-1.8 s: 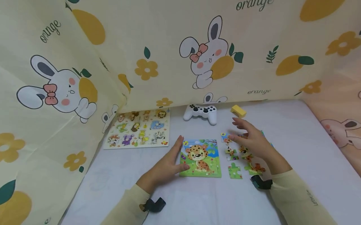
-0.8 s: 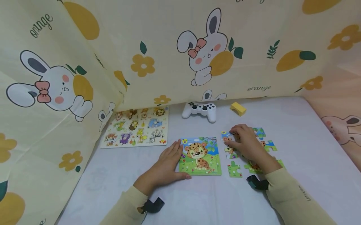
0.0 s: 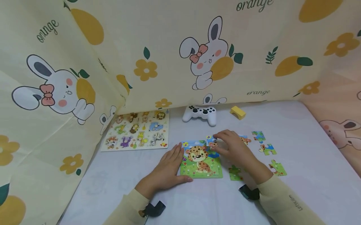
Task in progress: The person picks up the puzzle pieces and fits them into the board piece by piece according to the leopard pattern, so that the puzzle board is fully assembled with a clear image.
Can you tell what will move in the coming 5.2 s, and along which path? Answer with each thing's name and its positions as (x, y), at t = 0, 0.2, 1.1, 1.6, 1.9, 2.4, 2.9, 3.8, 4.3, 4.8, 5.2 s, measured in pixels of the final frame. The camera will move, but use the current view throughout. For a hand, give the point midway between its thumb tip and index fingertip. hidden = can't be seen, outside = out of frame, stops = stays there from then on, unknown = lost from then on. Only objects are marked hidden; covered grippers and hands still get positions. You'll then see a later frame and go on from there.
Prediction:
puzzle piece with yellow bird and leopard ear: (212, 142) (203, 146) (189, 147) stops
puzzle piece with spotted leopard forehead: (244, 139) (244, 139) (244, 139) (244, 139) (244, 139) (244, 139) (244, 139) (242, 138) (242, 137) (236, 135) (223, 142)
right hand: (215, 143) (207, 146) (196, 160) (193, 158) (197, 153) (227, 133) (262, 117) (249, 138) (251, 133) (245, 131) (231, 136)

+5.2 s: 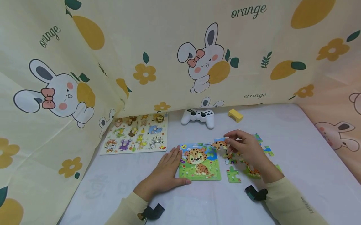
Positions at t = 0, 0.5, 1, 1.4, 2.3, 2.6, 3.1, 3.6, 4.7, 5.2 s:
puzzle piece with spotted leopard forehead: (221, 144) (201, 150) (197, 150) stops
right hand: (228, 138) (212, 143) (206, 144) (200, 153) (197, 162) (195, 162) (206, 146) (248, 123) (259, 135) (257, 139)

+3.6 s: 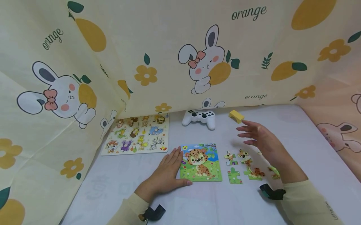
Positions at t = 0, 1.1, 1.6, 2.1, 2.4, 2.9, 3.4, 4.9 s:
corner puzzle piece with sky and tree branch: hidden (256, 139) (257, 141) (257, 142) (258, 140) (247, 140) (227, 144) (212, 147)
right hand: (249, 124) (260, 136) (259, 140) (256, 140) (258, 136) (249, 135) (232, 140) (210, 160)

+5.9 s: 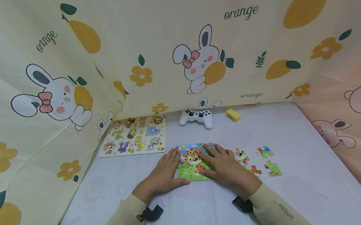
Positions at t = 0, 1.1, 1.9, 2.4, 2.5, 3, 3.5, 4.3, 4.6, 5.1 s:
puzzle piece with leopard cheek and flowers: (228, 157) (228, 157) (228, 157) (228, 156) (228, 156) (227, 158) (219, 156) (196, 161) (190, 161) (187, 160)
right hand: (202, 162) (233, 141) (229, 156) (230, 156) (230, 155) (231, 152) (228, 153) (205, 161) (198, 160) (194, 161)

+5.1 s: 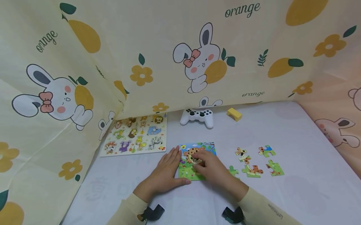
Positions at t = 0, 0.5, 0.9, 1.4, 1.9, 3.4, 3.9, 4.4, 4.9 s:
puzzle piece with blue bush and grass: (267, 151) (267, 151) (267, 151) (267, 151) (267, 151) (267, 151) (267, 150) (268, 145) (248, 153)
right hand: (195, 161) (194, 168) (193, 169) (191, 168) (213, 160) (273, 146) (270, 148) (276, 141) (252, 147)

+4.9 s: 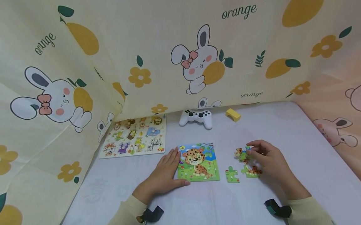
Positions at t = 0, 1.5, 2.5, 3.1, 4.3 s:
puzzle piece with blue bush and grass: (246, 153) (208, 159) stops
right hand: (251, 148) (204, 172) (207, 170) (241, 144) (242, 155)

